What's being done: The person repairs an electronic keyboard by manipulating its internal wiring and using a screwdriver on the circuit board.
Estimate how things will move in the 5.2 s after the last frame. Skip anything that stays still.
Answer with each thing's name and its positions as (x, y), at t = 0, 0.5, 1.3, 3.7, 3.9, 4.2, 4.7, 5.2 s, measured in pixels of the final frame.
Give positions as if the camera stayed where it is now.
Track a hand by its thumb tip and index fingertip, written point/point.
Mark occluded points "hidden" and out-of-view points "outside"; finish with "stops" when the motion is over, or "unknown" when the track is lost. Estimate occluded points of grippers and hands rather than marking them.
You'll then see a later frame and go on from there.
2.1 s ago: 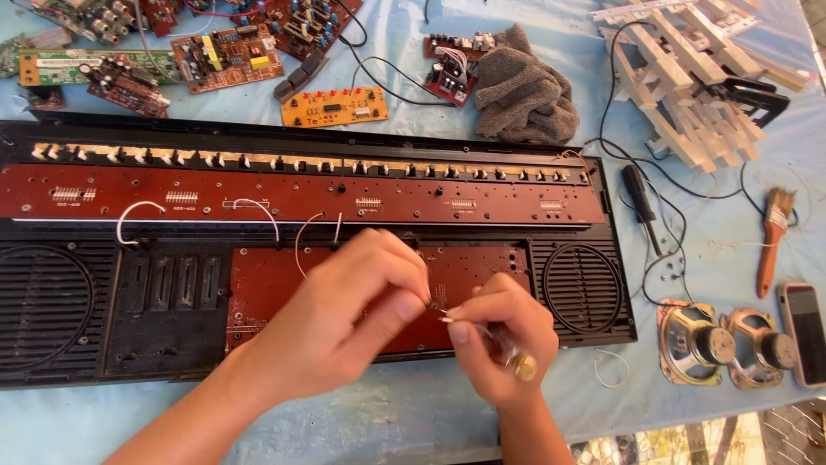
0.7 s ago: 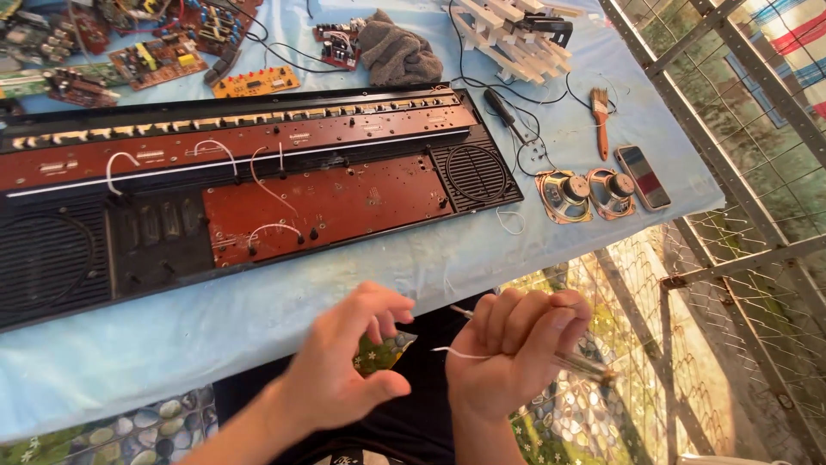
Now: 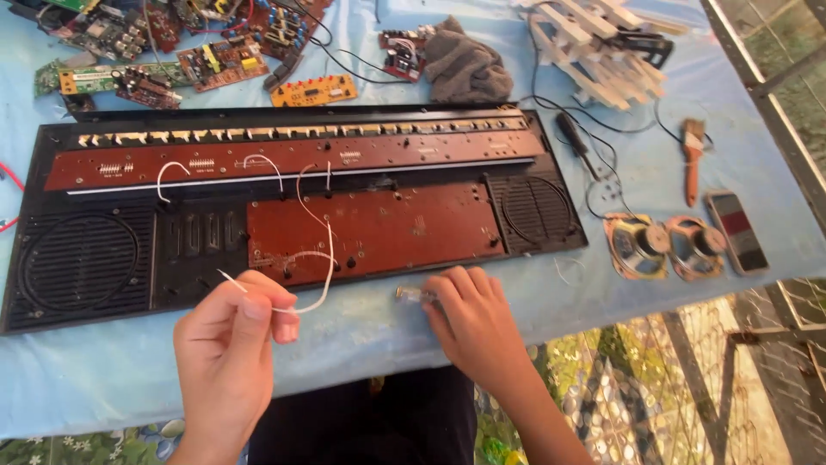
short white wire: (303, 310) (307, 328) hidden (516, 174) (514, 173) (508, 200) (499, 218) (487, 222)
left hand: (259, 300)/(281, 318) (283, 304)/(290, 327) (310, 285)/(311, 280) unknown
right hand: (427, 309)/(425, 288) (361, 338)/(364, 338) (534, 211)/(521, 202) (568, 194)/(568, 180) (549, 192)/(545, 184) (528, 234)/(529, 236) (500, 263)/(501, 255) (495, 271)/(496, 258)

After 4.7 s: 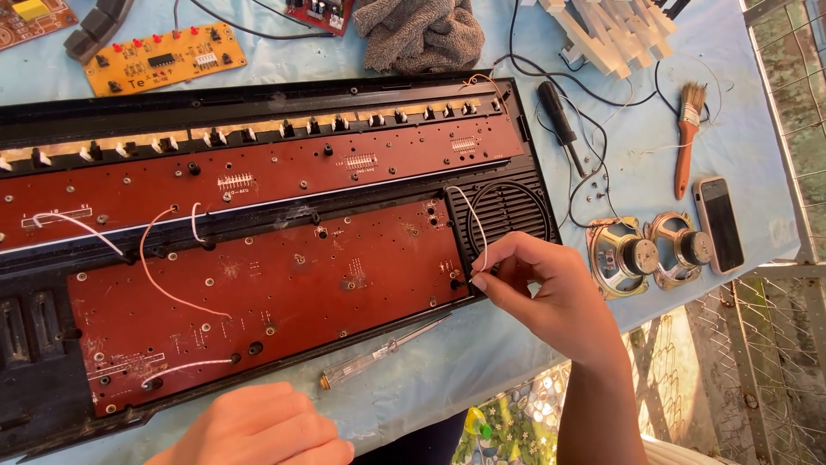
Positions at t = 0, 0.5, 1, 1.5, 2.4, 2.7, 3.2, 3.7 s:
short white wire: (478, 223) (462, 230) (465, 232) (467, 228) stops
left hand: (343, 453)/(332, 459) (344, 449)/(330, 462) (344, 451)/(328, 464) (354, 452)/(330, 462) (351, 451)/outside outside stops
right hand: (479, 286)/(481, 278) (473, 298)/(476, 287) (470, 295)/(478, 294) (466, 299)/(470, 274) (474, 287)/(484, 292) stops

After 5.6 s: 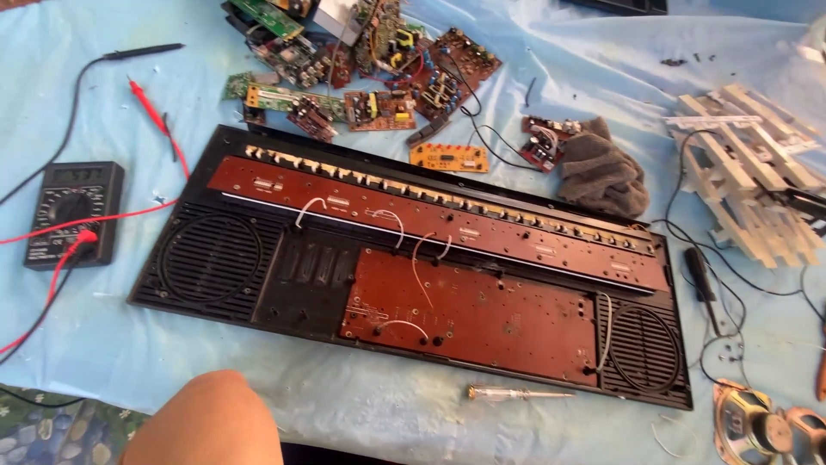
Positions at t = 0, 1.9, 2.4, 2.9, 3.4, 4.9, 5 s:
short white wire: (667, 437) (667, 437) (667, 437) (580, 451) (512, 418) (503, 413) (495, 412)

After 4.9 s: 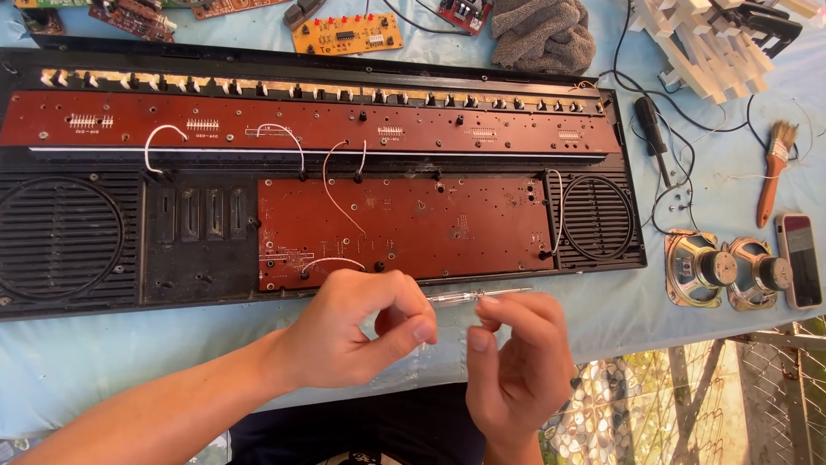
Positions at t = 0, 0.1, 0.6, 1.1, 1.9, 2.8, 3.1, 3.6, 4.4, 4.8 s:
clear-handled tester screwdriver: (467, 296) (467, 296) (467, 296) (481, 311) (602, 298) (575, 310) (571, 309) (574, 331) (567, 330) (559, 331)
short white wire: (454, 329) (445, 328) (468, 320) (474, 329) (470, 302) (476, 316) (480, 316) (468, 313) stops
left hand: (426, 329)/(414, 335) (433, 340)/(419, 343) (431, 331)/(443, 325) (438, 321)/(451, 309) (457, 337)/(477, 291) (437, 341)/(455, 332) (443, 339)/(452, 331) (444, 335)/(463, 316) stops
right hand: (473, 329)/(486, 308) (452, 331)/(457, 311) (486, 322)/(490, 313) (474, 326)/(479, 302) (663, 304)/(610, 285) (641, 321)/(567, 322) (633, 321)/(564, 313) (656, 354)/(563, 342) (638, 356)/(550, 339) (622, 356)/(542, 343)

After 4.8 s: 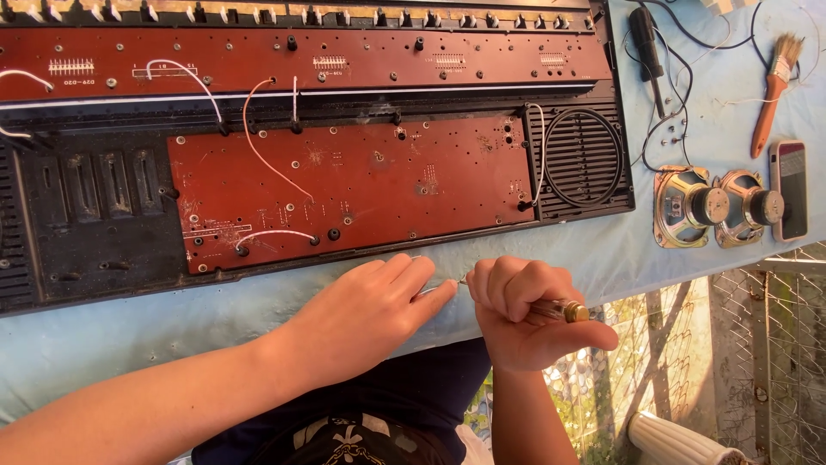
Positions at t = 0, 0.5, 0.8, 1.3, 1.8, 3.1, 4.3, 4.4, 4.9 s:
clear-handled tester screwdriver: (542, 305) (545, 310) (535, 325) (542, 331) (555, 328) (546, 330) (544, 312) (543, 311) (540, 306)
short white wire: (435, 288) (435, 289) (431, 305) (432, 301) (437, 297) (430, 309) (426, 299) stops
left hand: (416, 308)/(436, 289) (420, 313)/(443, 288) (419, 318)/(439, 307) (418, 320)/(441, 304) (419, 319)/(444, 300) (410, 330)/(428, 313) (411, 318)/(427, 302) stops
right hand: (617, 346)/(523, 322) (616, 359)/(524, 325) (606, 367)/(515, 332) (615, 379)/(520, 337) (635, 377)/(529, 338) (621, 369)/(521, 339) (631, 347)/(529, 330) stops

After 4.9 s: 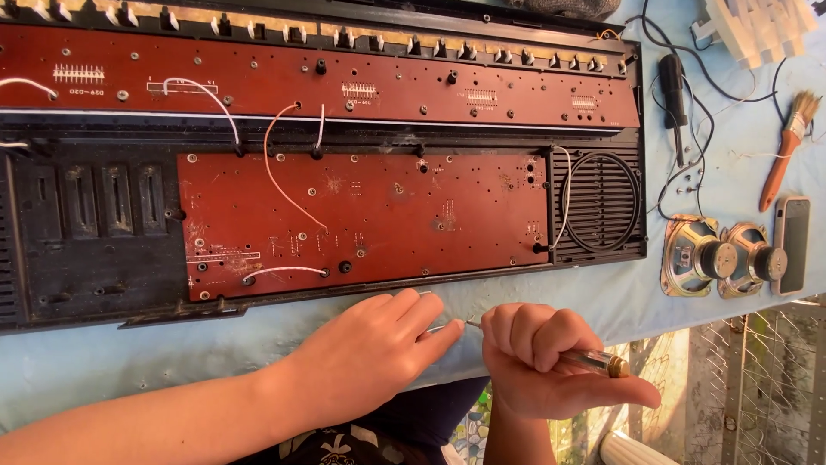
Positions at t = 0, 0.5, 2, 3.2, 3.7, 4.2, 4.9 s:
clear-handled tester screwdriver: (565, 354) (560, 342) (557, 352) (455, 327) (467, 317) (543, 366) (564, 347)
short white wire: (441, 327) (442, 329) (442, 328) (414, 334) (415, 343) (430, 332) (433, 324)
left hand: (423, 349)/(446, 328) (428, 348)/(443, 333) (430, 346)/(444, 332) (405, 350)/(408, 340) (404, 360)/(412, 348) (417, 355)/(427, 337) (413, 343)/(446, 318)
right hand: (658, 404)/(549, 370) (654, 382)/(546, 362) (648, 397)/(543, 368) (472, 357)/(499, 363) (488, 315)/(497, 326) (615, 416)/(530, 371) (645, 389)/(554, 354)

